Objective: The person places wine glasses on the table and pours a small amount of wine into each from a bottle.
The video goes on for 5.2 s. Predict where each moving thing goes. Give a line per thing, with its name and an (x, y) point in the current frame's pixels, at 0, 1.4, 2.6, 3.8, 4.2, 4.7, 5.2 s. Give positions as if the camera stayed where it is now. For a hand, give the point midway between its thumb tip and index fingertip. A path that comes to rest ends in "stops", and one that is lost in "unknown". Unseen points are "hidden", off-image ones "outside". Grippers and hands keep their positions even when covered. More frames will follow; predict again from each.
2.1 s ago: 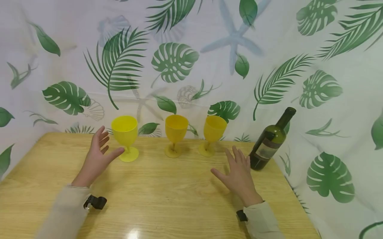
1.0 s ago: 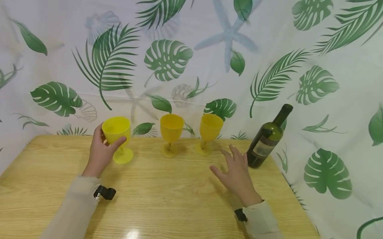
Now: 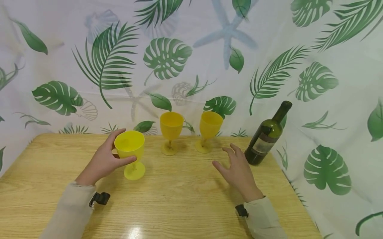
bright yellow plastic wine glass: (131, 152) (139, 158) stops
dark green wine bottle: (266, 137) (266, 137) (264, 138) (242, 144) (235, 147) (229, 149) (223, 154)
left hand: (143, 140) (152, 147) stops
right hand: (222, 152) (255, 136) (267, 134) (245, 140) (240, 144) (234, 146) (229, 149)

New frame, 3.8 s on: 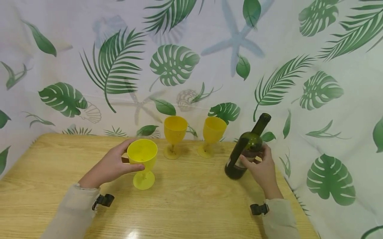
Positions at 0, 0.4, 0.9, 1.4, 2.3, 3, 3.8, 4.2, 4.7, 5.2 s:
bright yellow plastic wine glass: (143, 161) (144, 162) (144, 161) (145, 163) (147, 168) (149, 169) (151, 171) stops
dark green wine bottle: (246, 150) (240, 153) (233, 156) (228, 160) (225, 163) (223, 166) stops
left hand: (155, 150) (156, 150) (157, 150) (157, 151) (158, 155) (159, 157) (162, 158) (163, 159) stops
right hand: (249, 146) (244, 150) (238, 152) (233, 155) (230, 157) (227, 160) (223, 159) stops

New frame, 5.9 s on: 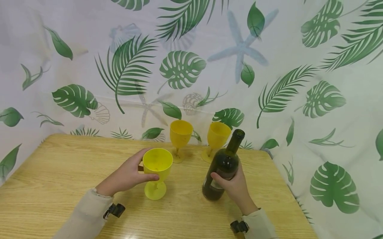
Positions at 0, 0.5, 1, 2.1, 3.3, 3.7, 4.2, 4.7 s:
dark green wine bottle: (223, 169) (221, 170) (220, 170) (217, 160) (212, 165) stops
right hand: (223, 160) (223, 160) (220, 160) (214, 155) (210, 161) stops

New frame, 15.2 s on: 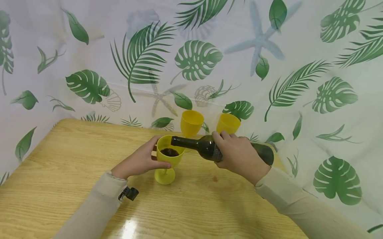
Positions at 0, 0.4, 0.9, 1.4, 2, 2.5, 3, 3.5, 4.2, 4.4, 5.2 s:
dark green wine bottle: (221, 149) (222, 149) (221, 150) (220, 150) (214, 154) (208, 157) (202, 158) (201, 158) (226, 160) (230, 161) (253, 159)
right hand: (220, 149) (220, 148) (219, 149) (219, 149) (213, 151) (206, 154) (202, 154) (202, 151) (226, 152) (230, 153) (251, 151)

